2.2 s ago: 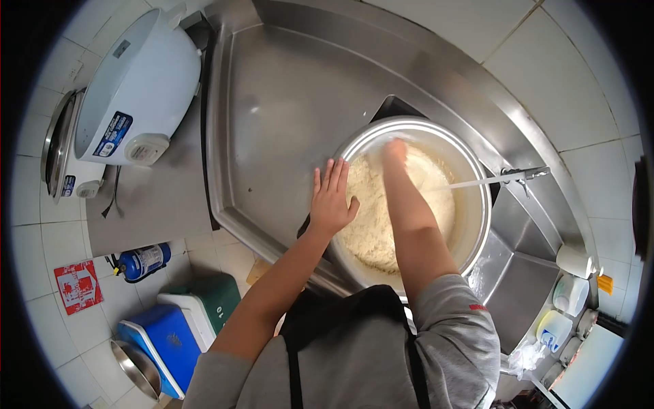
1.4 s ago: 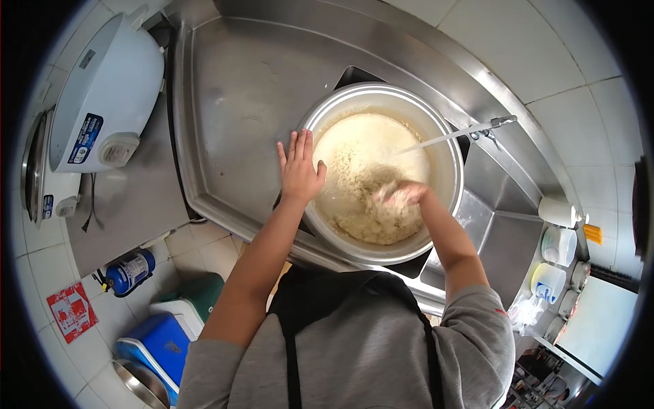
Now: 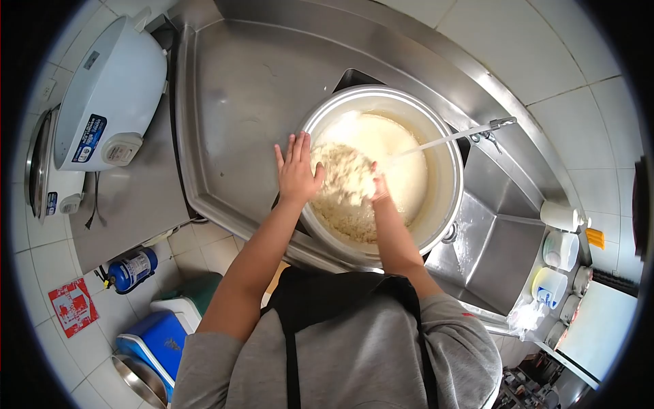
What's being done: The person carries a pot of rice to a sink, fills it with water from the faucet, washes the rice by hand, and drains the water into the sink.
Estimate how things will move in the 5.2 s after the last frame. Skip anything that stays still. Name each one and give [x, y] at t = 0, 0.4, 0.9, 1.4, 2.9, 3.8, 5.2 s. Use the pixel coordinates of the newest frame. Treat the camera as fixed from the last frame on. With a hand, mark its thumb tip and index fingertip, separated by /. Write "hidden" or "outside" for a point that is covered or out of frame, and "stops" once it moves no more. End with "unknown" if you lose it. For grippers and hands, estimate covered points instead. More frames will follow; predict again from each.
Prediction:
right hand: [370, 162]/[353, 157] [400, 132]/[396, 136] [342, 118]/[347, 124] [368, 240]/[362, 236] [348, 167]/[334, 165] [384, 124]/[380, 124] [387, 148]/[389, 136]

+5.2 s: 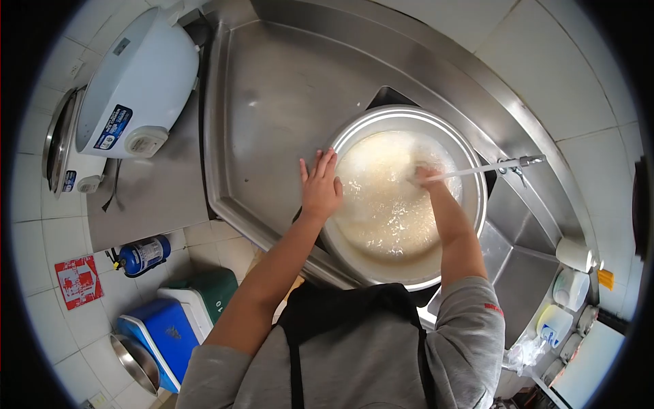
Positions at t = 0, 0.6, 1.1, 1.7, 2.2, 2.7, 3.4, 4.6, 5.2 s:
right hand: [415, 170]/[418, 158] [399, 216]/[389, 225] [387, 185]/[373, 179] [417, 152]/[426, 151] [342, 182]/[337, 184] [407, 234]/[400, 230] [389, 140]/[372, 141] [408, 167]/[411, 157] [401, 224]/[401, 225]

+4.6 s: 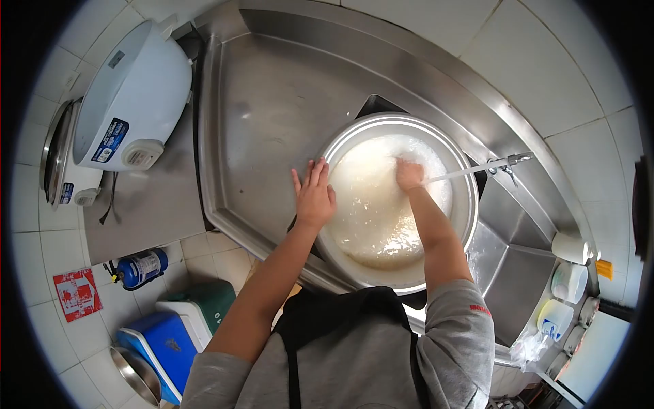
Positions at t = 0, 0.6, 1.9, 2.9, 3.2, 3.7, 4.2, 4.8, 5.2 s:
right hand: [399, 172]/[401, 163] [395, 229]/[395, 230] [393, 231]/[390, 232] [421, 170]/[417, 168] [451, 209]/[445, 188] [335, 237]/[334, 239] [409, 266]/[418, 255] [443, 230]/[445, 214] [397, 261]/[393, 257]

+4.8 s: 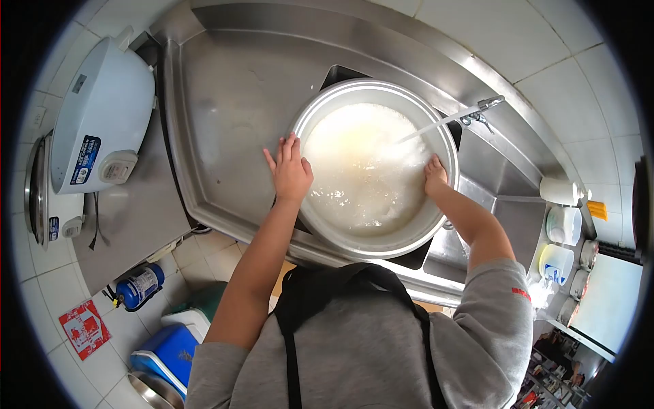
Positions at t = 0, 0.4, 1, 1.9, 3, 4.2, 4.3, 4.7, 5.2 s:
right hand: [426, 188]/[426, 172] [385, 226]/[381, 223] [340, 133]/[333, 134] [371, 118]/[361, 117] [355, 167]/[351, 163] [327, 197]/[327, 192] [327, 193]/[328, 191] [405, 167]/[409, 157] [360, 161]/[359, 159]

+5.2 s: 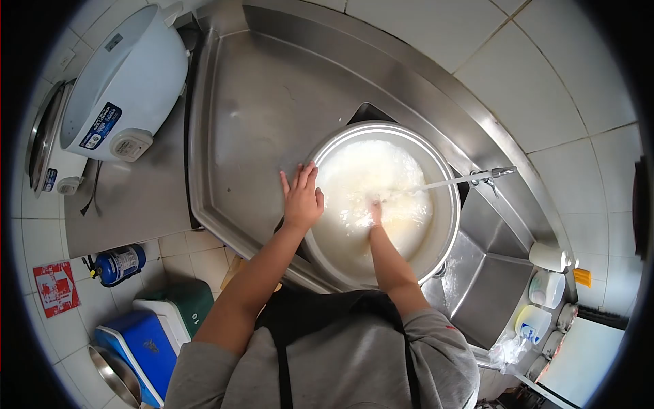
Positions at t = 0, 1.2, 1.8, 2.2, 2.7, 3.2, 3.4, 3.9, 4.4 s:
right hand: [366, 200]/[366, 197] [401, 204]/[405, 204] [329, 219]/[327, 218] [368, 202]/[369, 205] [413, 182]/[409, 182] [335, 179]/[336, 173] [327, 216]/[324, 205] [361, 231]/[356, 226] [404, 191]/[405, 186]

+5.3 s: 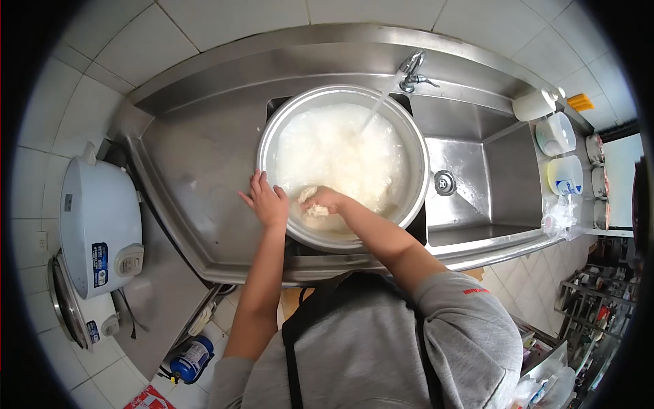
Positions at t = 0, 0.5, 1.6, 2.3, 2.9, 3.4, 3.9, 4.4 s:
large metal pot of rice: [342, 169] [342, 169] [344, 169] [342, 168] [341, 162] [346, 159] stops
right hand: [301, 203]/[301, 202] [340, 127]/[341, 135] [434, 54]/[433, 56] [431, 125]/[427, 125] [432, 132]/[426, 135] [437, 133]/[427, 138] [430, 138]/[423, 136] [435, 136]/[423, 137]

